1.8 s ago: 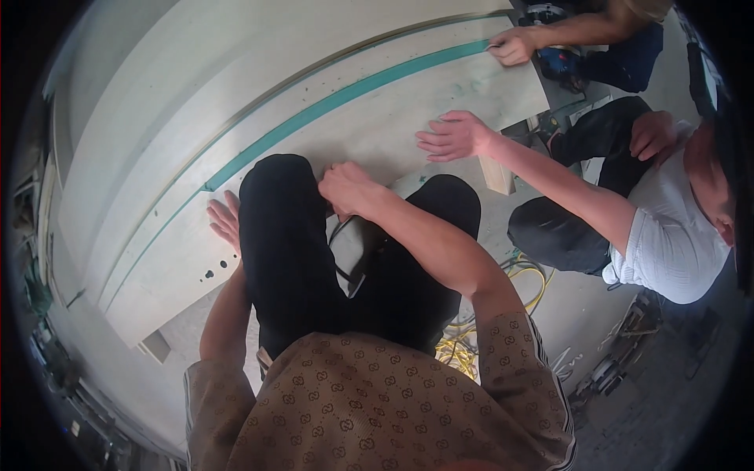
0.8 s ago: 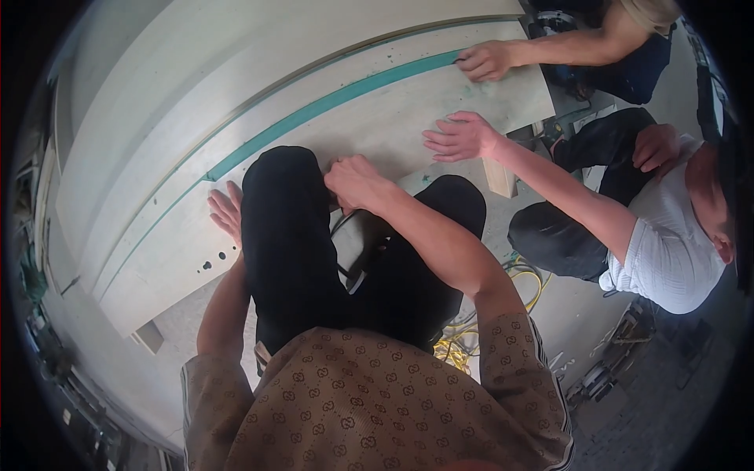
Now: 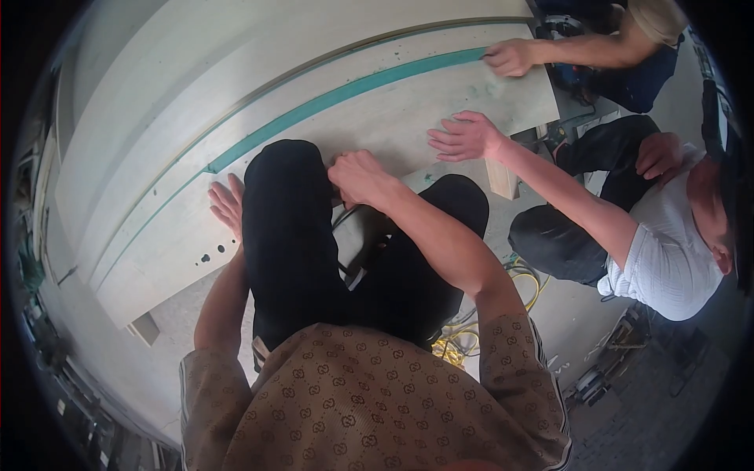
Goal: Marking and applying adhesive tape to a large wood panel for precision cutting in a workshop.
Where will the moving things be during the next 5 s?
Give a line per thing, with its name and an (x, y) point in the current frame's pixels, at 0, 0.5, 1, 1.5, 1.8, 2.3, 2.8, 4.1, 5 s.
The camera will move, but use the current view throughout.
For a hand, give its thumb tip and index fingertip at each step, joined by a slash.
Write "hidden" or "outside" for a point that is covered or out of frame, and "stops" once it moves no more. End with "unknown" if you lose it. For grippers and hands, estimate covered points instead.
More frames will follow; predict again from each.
left hand: (267, 193)/(233, 177) (265, 188)/(230, 175) (267, 188)/(232, 175) (270, 187)/(234, 173) (271, 186)/(236, 173) (272, 188)/(239, 174) (271, 177)/(254, 152) (274, 168)/(249, 146) unknown
right hand: (350, 199)/(346, 187) (352, 199)/(348, 185) (355, 195)/(345, 180) (350, 192)/(338, 170) (346, 192)/(339, 169) (356, 191)/(342, 174) (363, 181)/(355, 171) (341, 157)/(337, 145) (341, 161)/(339, 148)

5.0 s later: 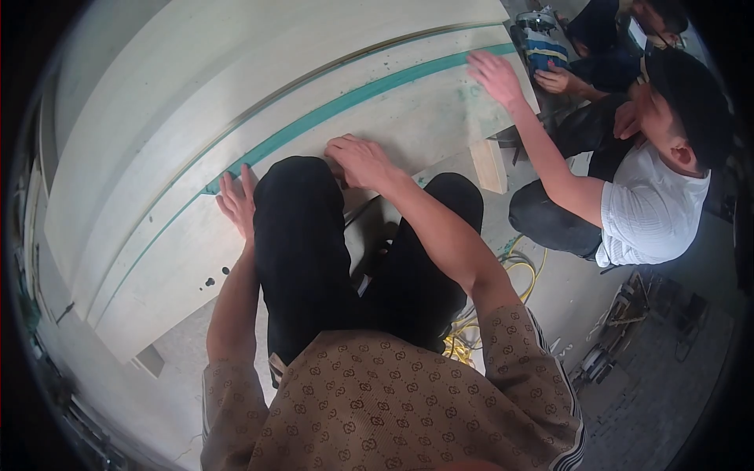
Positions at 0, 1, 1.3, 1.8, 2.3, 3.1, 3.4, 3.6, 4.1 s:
right hand: (338, 171)/(335, 159) (398, 91)/(411, 64) (368, 121)/(365, 93) (378, 107)/(384, 77) stops

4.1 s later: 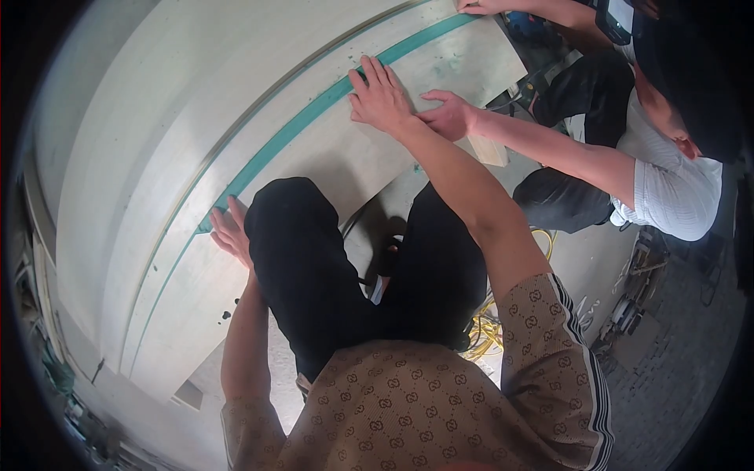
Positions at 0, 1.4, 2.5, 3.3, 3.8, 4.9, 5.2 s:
right hand: (352, 99)/(353, 70) (353, 99)/(353, 70) (352, 99)/(354, 71) (395, 56)/(413, 32) (427, 48)/(425, 32) (428, 51)/(420, 35) (417, 55)/(408, 42)

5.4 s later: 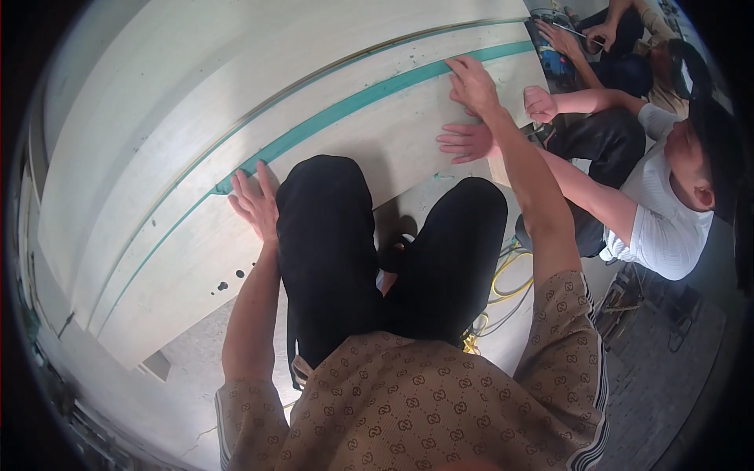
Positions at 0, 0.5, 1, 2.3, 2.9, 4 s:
right hand: (453, 78)/(447, 61) (371, 148)/(361, 138) (357, 151)/(341, 130) (370, 168)/(362, 151) (364, 165)/(358, 151) (360, 157)/(363, 152)

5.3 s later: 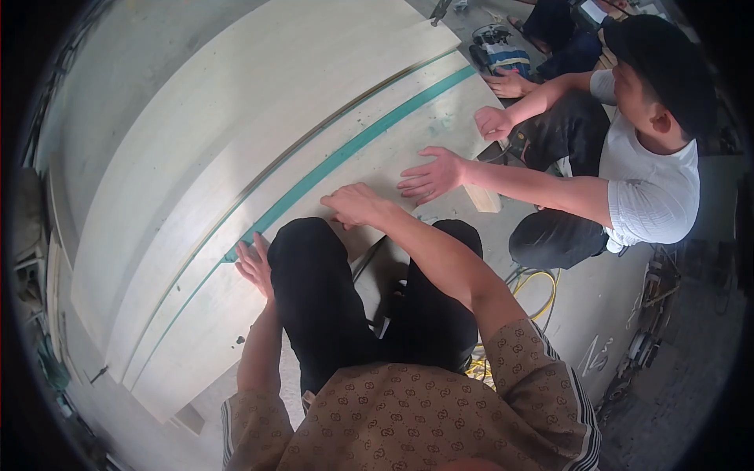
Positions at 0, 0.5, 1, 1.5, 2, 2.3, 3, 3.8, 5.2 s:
right hand: (337, 217)/(339, 213) (338, 218)/(340, 214) (345, 223)/(337, 217) (346, 225)/(338, 219) (347, 227)/(337, 219) (345, 231)/(337, 224) (341, 227)/(335, 222) stops

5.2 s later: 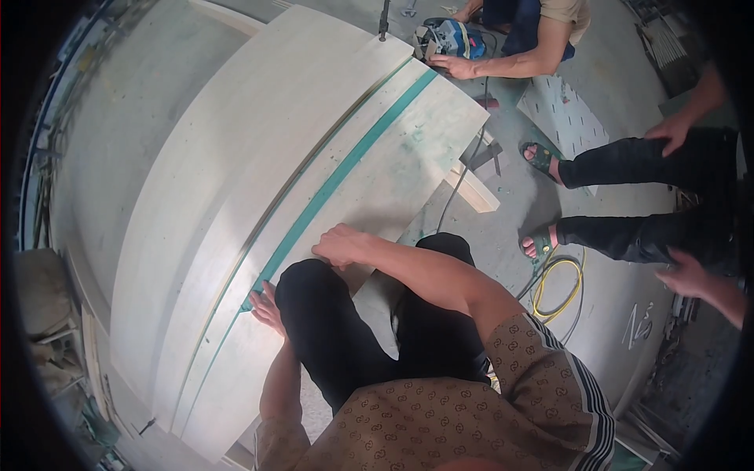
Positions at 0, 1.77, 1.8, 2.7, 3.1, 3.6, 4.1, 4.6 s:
right hand: (339, 260)/(334, 257) (342, 242)/(339, 224) (341, 242)/(338, 225) (330, 257)/(326, 244) (334, 263)/(328, 248) (337, 264)/(330, 248) unknown

